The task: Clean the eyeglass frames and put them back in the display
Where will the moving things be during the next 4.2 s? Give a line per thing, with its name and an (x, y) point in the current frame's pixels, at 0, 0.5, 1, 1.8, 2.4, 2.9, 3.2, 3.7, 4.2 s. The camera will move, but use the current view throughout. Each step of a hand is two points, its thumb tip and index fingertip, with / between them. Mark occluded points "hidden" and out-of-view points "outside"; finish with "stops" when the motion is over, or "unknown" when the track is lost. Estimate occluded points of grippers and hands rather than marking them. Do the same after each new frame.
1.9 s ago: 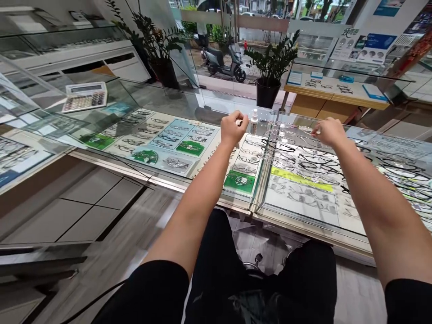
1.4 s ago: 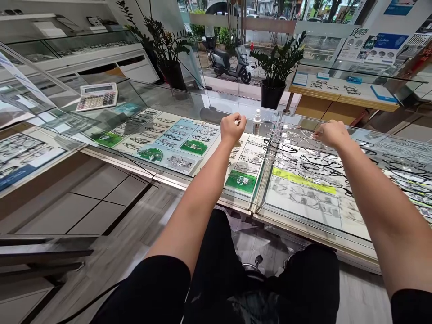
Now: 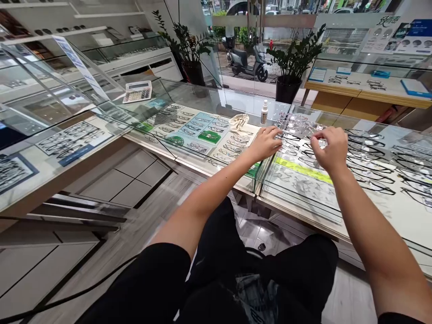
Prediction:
clear-framed eyeglasses: (281, 135) (250, 141) (247, 142) (244, 140) (254, 101) (244, 122) (237, 124) (243, 125) (236, 125)
left hand: (280, 146)/(279, 147) (243, 141)/(246, 142) (243, 141)/(244, 143) (238, 141)/(237, 143) (248, 105)/(247, 110) (245, 136)/(244, 130) (241, 136)/(240, 130) (248, 142)/(246, 133) (244, 137)/(240, 129)
right hand: (312, 139)/(313, 141) (320, 136)/(321, 139) (324, 137)/(324, 140) (302, 147)/(303, 151) (246, 116)/(250, 122) (246, 131)/(249, 136) (259, 121)/(259, 126) (250, 126)/(264, 109) (259, 140)/(253, 126)

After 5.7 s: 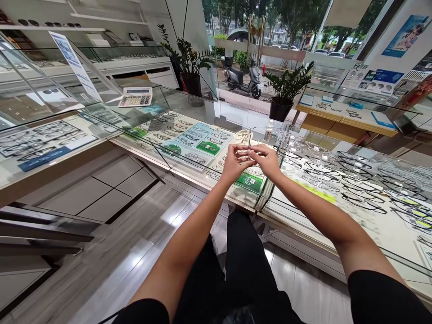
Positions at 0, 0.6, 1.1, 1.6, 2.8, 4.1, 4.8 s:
clear-framed eyeglasses: (249, 144) (253, 150) (252, 150) (255, 146) (310, 126) (297, 134) (312, 128)
small white spray bottle: (268, 132) (268, 132) (268, 132) (268, 132) (276, 127) (284, 130) (268, 117)
right hand: (247, 151)/(247, 150) (252, 156)/(251, 159) (252, 158)/(250, 158) (254, 150)/(253, 153) (301, 134)/(299, 141) (290, 139)/(288, 146) (305, 133)/(301, 138)

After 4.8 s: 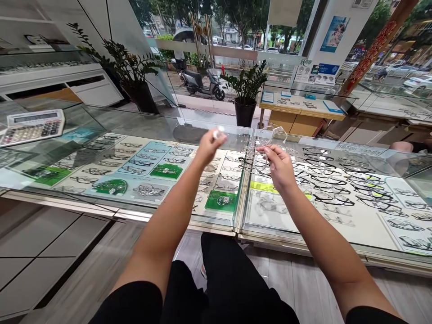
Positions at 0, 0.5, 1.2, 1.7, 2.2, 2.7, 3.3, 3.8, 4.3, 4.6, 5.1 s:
clear-framed eyeglasses: (270, 140) (266, 141) (266, 143) (248, 150) (231, 149) (234, 147) (226, 148) (227, 146) (242, 139) (230, 128) (229, 136)
small white spray bottle: (217, 135) (175, 139) stops
beige cleaning cloth: (203, 156) (203, 156) (207, 155) (199, 169) (203, 186) (223, 187) (230, 191) (229, 176) (234, 154) (228, 141) (228, 145)
left hand: (226, 136)/(222, 141) (183, 145)/(178, 141) (208, 166)/(201, 164) (192, 162)/(191, 167) (196, 151)/(194, 163) (223, 167)/(217, 180) (238, 174)/(224, 167) (237, 173)/(232, 161) (237, 151)/(238, 156) (240, 142)/(236, 131) (230, 139)/(233, 139)
right hand: (263, 148)/(262, 152) (263, 151)/(262, 156) (259, 154)/(259, 158) (241, 161)/(242, 165) (226, 158)/(226, 162) (226, 159)/(227, 162) (227, 159)/(227, 161) (227, 158)/(225, 160) (242, 141)/(241, 141) (229, 120)/(231, 124) (226, 127)/(228, 131)

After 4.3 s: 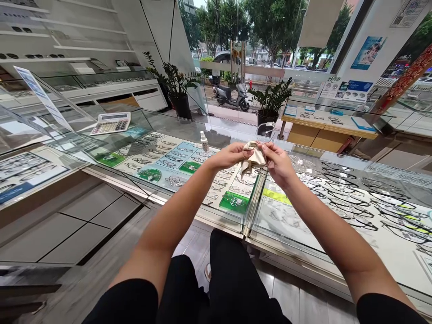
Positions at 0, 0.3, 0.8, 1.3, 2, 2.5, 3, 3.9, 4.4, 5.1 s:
clear-framed eyeglasses: (261, 144) (251, 134) (250, 141) (245, 139) (246, 139) (269, 110) (269, 107) hidden hidden hidden
beige cleaning cloth: (252, 157) (248, 145) (248, 149) (244, 148) (246, 147) (260, 115) (261, 117) (239, 142) (238, 174) (230, 195)
left hand: (255, 153)/(256, 159) (259, 147)/(257, 138) (250, 143)/(252, 145) (246, 140)/(248, 142) (243, 137)/(247, 145) (266, 94)/(257, 105) (278, 108)/(272, 107) (240, 116)/(235, 132) (245, 151)/(236, 155) (233, 159)/(230, 174)
right hand: (261, 145)/(260, 146) (252, 128)/(253, 131) (249, 133)/(250, 137) (245, 135)/(245, 138) (249, 133)/(249, 137) (270, 116)/(273, 123) (271, 114)/(271, 123) (246, 138)/(247, 145) (242, 173)/(240, 174) (236, 188)/(236, 192)

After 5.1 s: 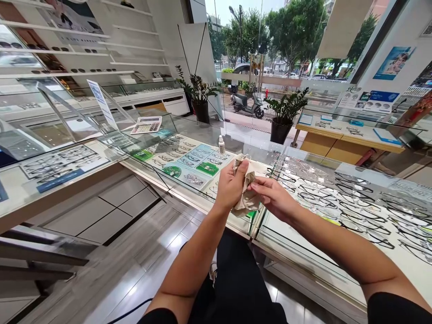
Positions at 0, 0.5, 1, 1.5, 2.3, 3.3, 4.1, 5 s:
clear-framed eyeglasses: hidden (260, 160) (258, 162) (258, 166) (224, 173) (186, 90) (178, 97) (172, 102)
beige cleaning cloth: (246, 189) (230, 174) (221, 182) (229, 188) (198, 197) stops
left hand: (249, 160)/(245, 173) (217, 155)/(223, 163) (227, 172)/(220, 181) (232, 203)/(231, 189) (222, 182)/(210, 156) (183, 123)/(126, 79) (168, 125)/(124, 92) (154, 126)/(129, 96)
right hand: (250, 185)/(249, 189) (260, 170)/(261, 176) (260, 168)/(260, 174) (258, 172)/(259, 178) (224, 170)/(233, 179) (220, 118)/(229, 79) (216, 117)/(220, 93) (207, 121)/(210, 91)

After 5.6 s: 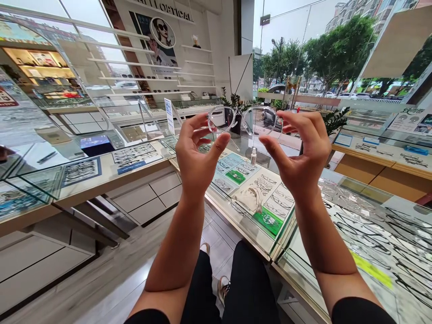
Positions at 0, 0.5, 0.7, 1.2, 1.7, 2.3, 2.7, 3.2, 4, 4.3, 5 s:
clear-framed eyeglasses: (242, 120) (237, 120) (236, 117) (244, 121) (240, 124) (240, 126) (240, 128) (237, 131) (242, 147) (251, 168) (313, 197)
left hand: (229, 137)/(209, 116) (230, 137)/(201, 114) (230, 135)/(194, 111) (234, 143)/(192, 114) (235, 145)/(191, 114) (233, 145)/(198, 120) (236, 143)/(202, 125) (236, 143)/(199, 128) (226, 142)/(234, 147) (253, 167)/(261, 175) (268, 194)/(260, 203)
right hand: (263, 140)/(273, 109) (261, 140)/(266, 112) (262, 139)/(269, 110) (277, 129)/(271, 113) (285, 128)/(274, 115) (284, 124)/(273, 118) (279, 124)/(272, 118) (272, 126)/(270, 128) (238, 162)/(236, 154) (253, 195)/(254, 189) (308, 208)/(310, 212)

